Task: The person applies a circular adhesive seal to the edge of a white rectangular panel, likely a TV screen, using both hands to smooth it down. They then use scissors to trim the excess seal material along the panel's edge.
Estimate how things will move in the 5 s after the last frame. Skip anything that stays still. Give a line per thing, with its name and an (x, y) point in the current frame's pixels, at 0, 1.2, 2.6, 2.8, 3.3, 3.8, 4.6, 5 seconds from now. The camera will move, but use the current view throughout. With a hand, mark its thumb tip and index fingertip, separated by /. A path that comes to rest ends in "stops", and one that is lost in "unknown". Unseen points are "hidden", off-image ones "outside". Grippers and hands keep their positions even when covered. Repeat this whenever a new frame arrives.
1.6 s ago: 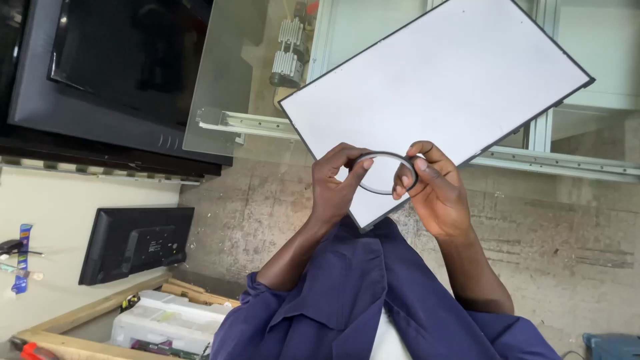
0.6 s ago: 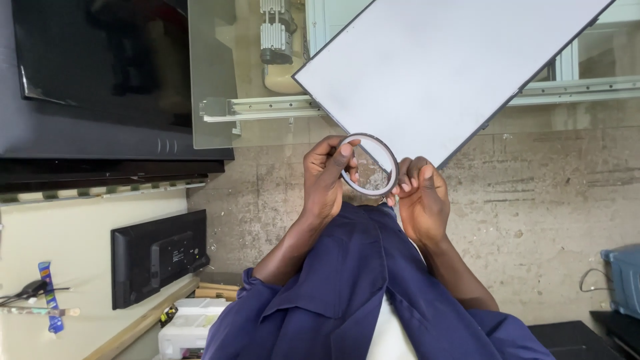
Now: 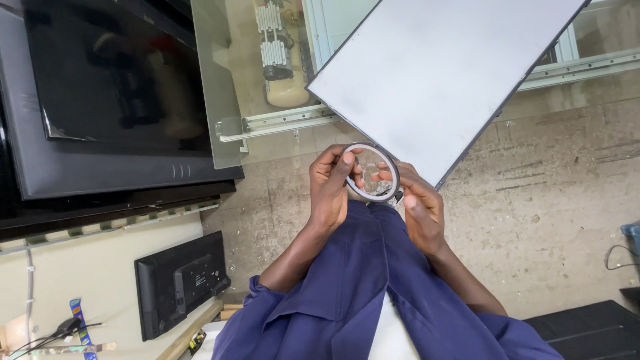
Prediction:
thin black adhesive tape roll: (370, 172) (401, 165) (435, 146) (403, 154) (388, 159) stops
left hand: (351, 154)/(360, 150) (368, 175)/(368, 175) (341, 83)/(342, 96) (324, 78)/(324, 92) (320, 96)/(320, 100) (320, 98)/(321, 100) (323, 73)/(325, 74) (321, 83)/(322, 86)
right hand: (408, 195)/(380, 173) (379, 191)/(383, 184) (417, 154)/(421, 158) (398, 153)/(399, 155) (389, 152)/(390, 148) (392, 147)/(395, 145) (397, 145)/(397, 145) (390, 143)/(394, 141)

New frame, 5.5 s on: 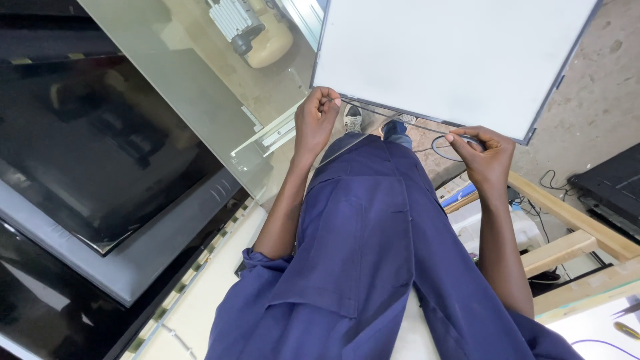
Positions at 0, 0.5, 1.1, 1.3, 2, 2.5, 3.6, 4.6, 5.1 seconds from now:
thin black adhesive tape roll: (457, 147) (453, 138) (448, 134) (450, 135) (441, 138) (417, 153) (439, 133) (428, 125) (371, 143)
left hand: (336, 102)/(337, 101) (333, 96)/(334, 99) (326, 97)/(325, 96) (329, 93)/(327, 96) (339, 94)/(338, 83) (389, 152)/(392, 146) (342, 96)/(341, 90) (336, 98)/(337, 96) (346, 121)/(344, 121)
right hand: (445, 137)/(451, 132) (440, 130)/(448, 130) (440, 128)/(448, 126) (440, 129)/(450, 126) (431, 132)/(439, 133) (413, 152)/(418, 152) (435, 125)/(435, 128) (420, 126)/(420, 130) (353, 129)/(346, 113)

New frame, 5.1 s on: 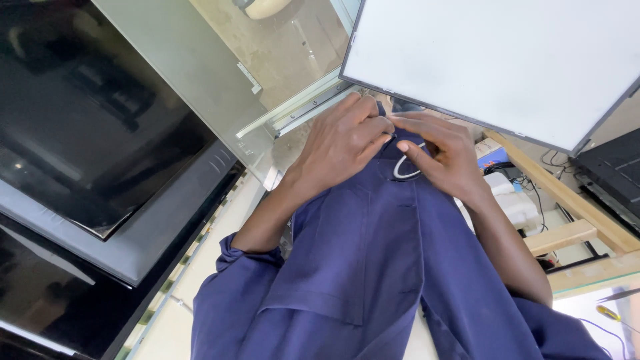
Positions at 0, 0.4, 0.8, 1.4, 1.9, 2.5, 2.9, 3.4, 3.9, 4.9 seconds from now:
thin black adhesive tape roll: (414, 160) (410, 152) (404, 123) (405, 130) hidden hidden hidden hidden (488, 157) (528, 136)
left hand: (388, 133)/(385, 133) (380, 126)/(379, 124) (340, 80)/(328, 81) (361, 90)/(377, 97) (364, 89)/(379, 97) (368, 88)/(379, 96) (376, 87)/(380, 97) (370, 83)/(372, 90) (368, 75)/(370, 82) (365, 75)/(365, 82)
right hand: (394, 141)/(388, 122) (390, 134)/(393, 129) (397, 97)/(395, 100) (394, 96)/(392, 98) (394, 97)/(395, 101) (396, 97)/(396, 101) (395, 93)/(395, 100) (429, 111)/(426, 108) (471, 147)/(470, 138) (495, 135)/(473, 116)

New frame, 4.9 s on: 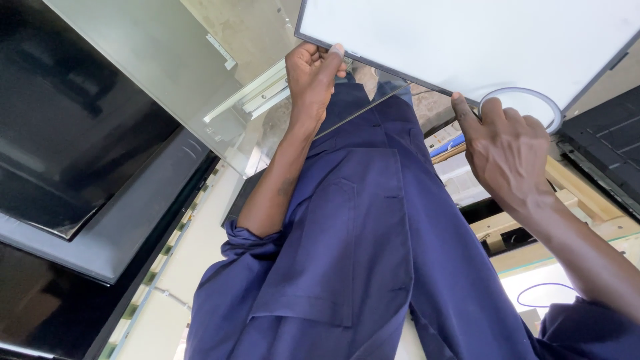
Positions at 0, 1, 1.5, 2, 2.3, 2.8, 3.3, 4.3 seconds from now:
thin black adhesive tape roll: (520, 113) (514, 112) (513, 110) (508, 101) (506, 94) stops
left hand: (341, 46)/(341, 55) (340, 46)/(341, 60) (339, 47)/(337, 67) (341, 50)/(338, 69) (341, 48)/(341, 60) (384, 88)/(374, 107) (416, 100)/(439, 91) (326, 53)/(345, 49)
right hand: (484, 112)/(461, 91) (483, 111)/(454, 85) (483, 113)/(453, 86) (484, 108)/(451, 87) (484, 107)/(451, 87) (483, 103)/(451, 88) (467, 110)/(452, 95) (478, 103)/(452, 92)

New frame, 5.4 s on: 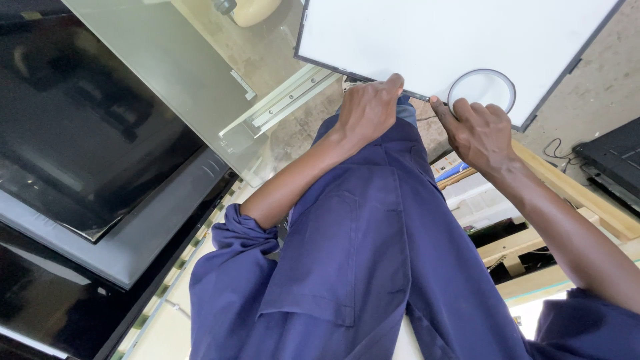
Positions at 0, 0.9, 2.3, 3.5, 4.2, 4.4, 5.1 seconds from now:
thin black adhesive tape roll: (481, 96) (478, 92) (505, 98) (497, 99) (504, 90) stops
left hand: (396, 90)/(396, 96) (315, 66)/(315, 64) (423, 103)/(433, 112) (441, 111)/(444, 117) (444, 111)/(445, 116) (445, 109)/(446, 117) (442, 172)/(444, 174)
right hand: (453, 121)/(436, 102) (438, 115)/(431, 98) (475, 126)/(454, 110) (462, 122)/(454, 109) (483, 122)/(479, 106) (489, 130)/(497, 111) (446, 210)/(451, 204)

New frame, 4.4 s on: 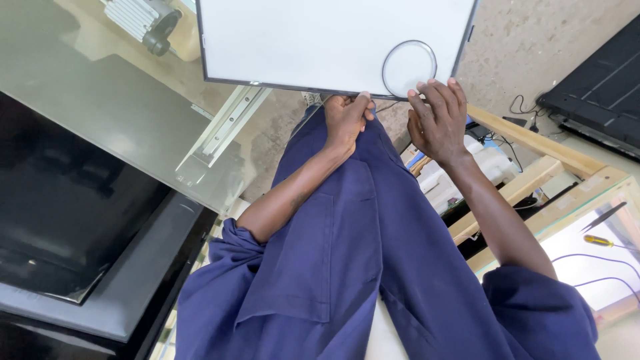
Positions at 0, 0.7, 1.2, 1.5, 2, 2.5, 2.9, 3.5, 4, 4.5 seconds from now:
dark metal scissors: hidden hidden hidden hidden hidden hidden hidden (457, 310) (434, 243) (426, 224)
left hand: (367, 98)/(370, 105) (388, 157)/(391, 158) (419, 214)/(419, 215) (422, 239)/(421, 239) (418, 256)/(415, 254) (420, 250)/(416, 248) (417, 254)/(414, 255) (449, 319)/(466, 320) (440, 247)/(436, 248) (430, 224)/(432, 215)
right hand: (410, 108)/(408, 89) (408, 191)/(411, 185) (432, 250)/(437, 238) (431, 311)/(436, 306) (383, 359)/(386, 356) outside outside (457, 324)/(448, 317) (449, 255)/(437, 252) (452, 246)/(441, 239)

